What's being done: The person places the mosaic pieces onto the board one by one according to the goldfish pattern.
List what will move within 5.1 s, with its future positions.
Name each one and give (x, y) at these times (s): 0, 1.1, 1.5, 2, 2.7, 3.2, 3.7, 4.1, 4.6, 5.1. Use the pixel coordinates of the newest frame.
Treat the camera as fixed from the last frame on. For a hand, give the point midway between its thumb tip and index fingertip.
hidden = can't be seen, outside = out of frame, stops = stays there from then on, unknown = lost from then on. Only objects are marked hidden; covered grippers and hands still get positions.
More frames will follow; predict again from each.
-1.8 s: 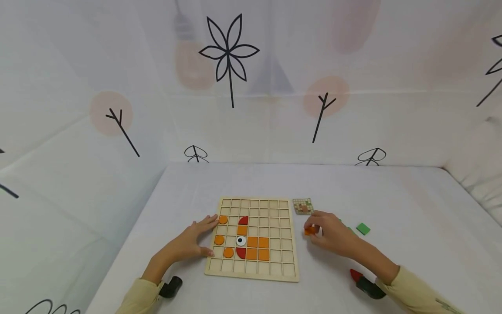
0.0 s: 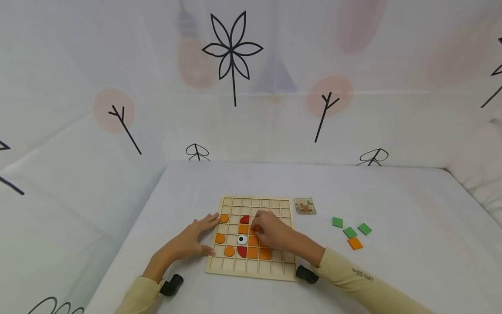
orange square tile: (355, 243) (355, 243) (355, 243) (355, 243) (352, 245) (332, 241) (307, 235) (292, 231) (272, 229) (265, 231)
right hand: (260, 233) (302, 239) (320, 242) (350, 245) (357, 250) (337, 246) (313, 239) (298, 235) (277, 234) (272, 235)

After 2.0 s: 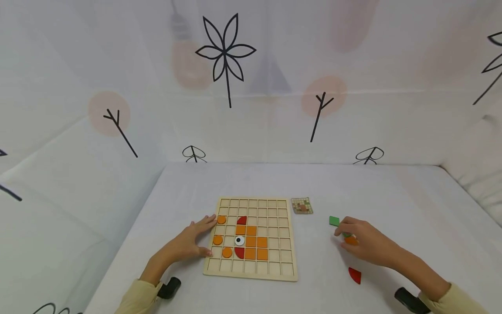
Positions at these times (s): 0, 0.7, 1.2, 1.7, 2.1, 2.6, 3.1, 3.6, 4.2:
orange square tile: (351, 241) (348, 243) (328, 240) (303, 234) (288, 231) (269, 230) (262, 231) stops
right hand: (346, 244) (353, 248) (333, 244) (309, 238) (294, 235) (274, 234) (269, 235) (293, 237) (330, 247)

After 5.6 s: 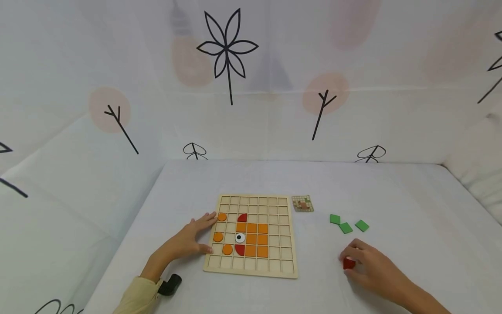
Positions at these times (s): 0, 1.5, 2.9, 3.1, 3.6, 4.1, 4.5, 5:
red quarter-circle tile: (349, 263) (284, 249) (274, 251) stops
green square tile: (335, 219) (335, 219) (335, 218) (334, 218) (319, 214) (300, 210) (285, 209) (274, 211)
right hand: (348, 271) (286, 256) (339, 221) (341, 222) (326, 217) (307, 213) (293, 211) (280, 213)

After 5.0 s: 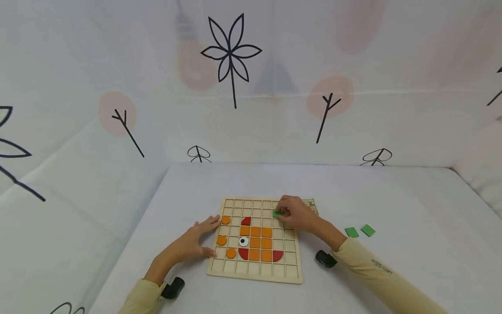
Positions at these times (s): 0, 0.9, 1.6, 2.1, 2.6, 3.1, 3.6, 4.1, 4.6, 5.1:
green square tile: (351, 232) (351, 232) (351, 232) (351, 232) (347, 235) (321, 229) (291, 223) (278, 223) stops
right hand: (284, 216) (297, 219) (338, 232) (359, 237) (357, 238) (330, 233) (300, 226) (285, 227) (288, 226) (319, 227)

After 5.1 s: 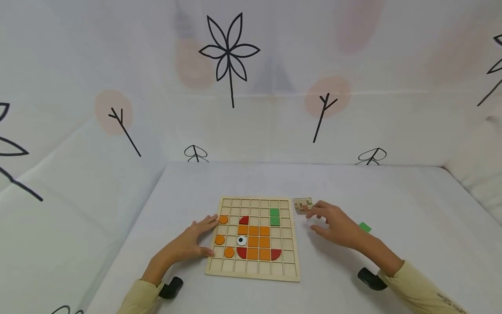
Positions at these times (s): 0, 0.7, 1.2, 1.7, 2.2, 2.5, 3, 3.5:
green square tile: (365, 227) (365, 227) (364, 228) (359, 229) (345, 230) (332, 228) (302, 223) (286, 222)
right hand: (316, 225) (360, 232) (370, 232) (366, 233) (351, 233) (339, 233) (307, 228) (291, 228)

